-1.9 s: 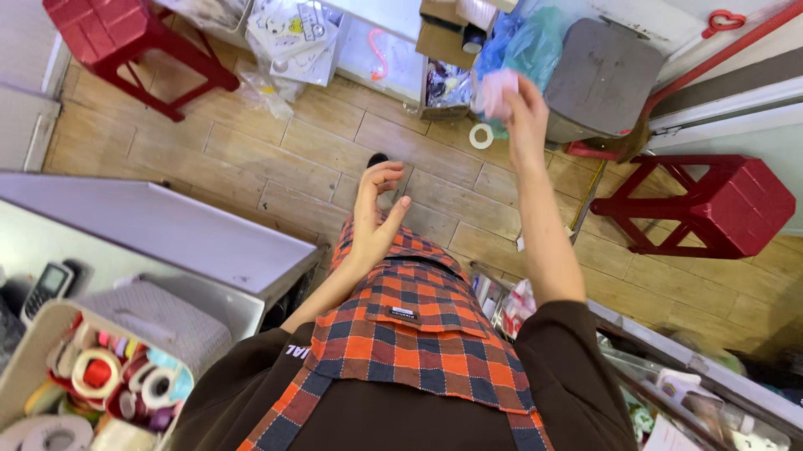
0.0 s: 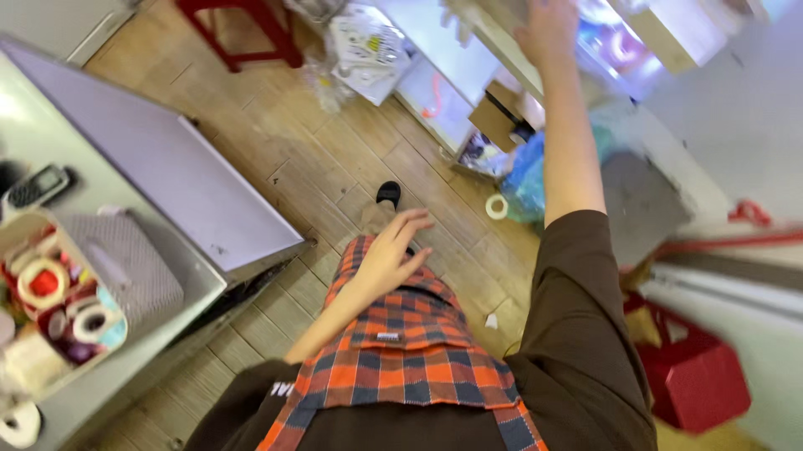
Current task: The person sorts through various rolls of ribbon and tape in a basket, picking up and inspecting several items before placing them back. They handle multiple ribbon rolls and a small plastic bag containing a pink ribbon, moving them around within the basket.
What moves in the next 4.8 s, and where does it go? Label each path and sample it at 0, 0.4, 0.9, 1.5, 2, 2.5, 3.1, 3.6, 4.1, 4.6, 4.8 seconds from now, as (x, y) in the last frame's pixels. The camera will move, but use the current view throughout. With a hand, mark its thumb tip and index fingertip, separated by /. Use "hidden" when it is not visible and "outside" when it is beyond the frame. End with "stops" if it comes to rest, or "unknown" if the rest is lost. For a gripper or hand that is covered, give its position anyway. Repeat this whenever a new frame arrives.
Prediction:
brown cardboard ribbon spool: hidden hidden hidden hidden (60, 308) (60, 308) (60, 308) (42, 301) (99, 330) (94, 347) (88, 336)
flat white spool disc: (16, 423) (16, 423) (16, 423) (16, 423) (16, 423) (16, 423) (16, 423) (16, 423) (102, 371) (75, 381) (83, 363)
left hand: (426, 250)/(429, 223) (419, 249)/(409, 224) (355, 302)/(333, 282) outside outside outside outside outside (134, 401)/(124, 381) (118, 410)/(102, 387) (109, 395)/(90, 375)
right hand: (519, 30)/outside (544, 22)/outside (369, 263)/(359, 249) (186, 417)/(166, 418) (75, 382)/(66, 369) (50, 355)/(42, 341) outside outside (35, 351)/(42, 349) (33, 373)/(34, 353) outside

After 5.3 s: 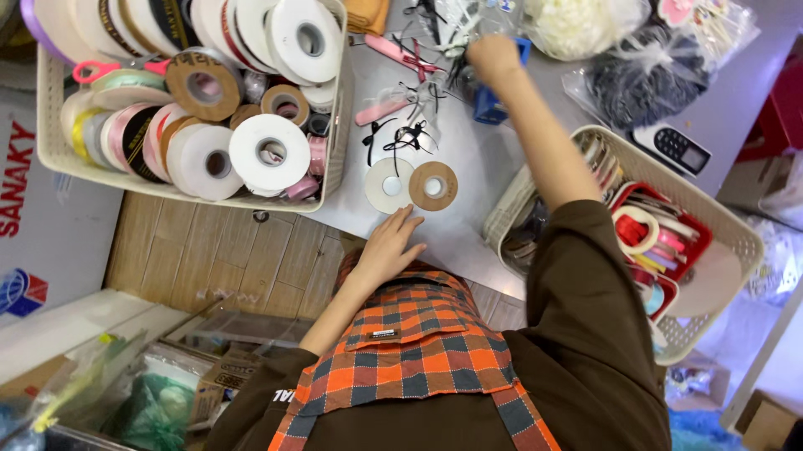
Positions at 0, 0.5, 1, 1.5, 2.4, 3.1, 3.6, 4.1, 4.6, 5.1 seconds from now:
plastic bag of cream bows: (577, 21) (577, 21) (577, 21) (577, 21) (570, 22) (449, 215) (425, 258) (372, 255) (369, 252) (380, 223)
clear packet with cartoon topper: outside outside outside (511, 3) hidden hidden hidden hidden hidden hidden
left hand: (423, 248)/(420, 219) (425, 247)/(421, 218) (428, 251)/(426, 222) (436, 255)/(436, 226) (448, 235)/(436, 211) (465, 245)/(478, 217) (286, 211)/(288, 201) (306, 260)/(305, 255) (330, 240)/(328, 232) (308, 198)/(322, 187)
right hand: (481, 59)/(482, 56) (467, 50)/(472, 34) (478, 11)/(485, 3) (496, 50)/(493, 44) (600, 6)/outside (471, 232)/(495, 227) (411, 279)/(434, 290) (360, 295)/(382, 303) (370, 285)/(381, 287) (413, 275)/(421, 253)

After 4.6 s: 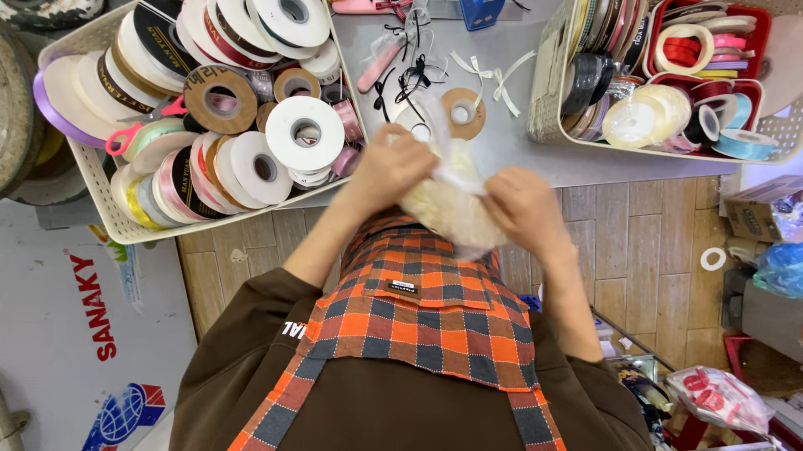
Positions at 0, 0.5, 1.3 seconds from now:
plastic bag of cream bows: (452, 194) (447, 164) (440, 159)
white ribbon bows: (493, 79) (493, 79) (503, 55)
left hand: (432, 170)/(429, 161) (399, 135)/(413, 111) (403, 181)/(405, 117)
right hand: (485, 199)/(497, 194) (511, 184)/(508, 159) (502, 55)/(506, 51)

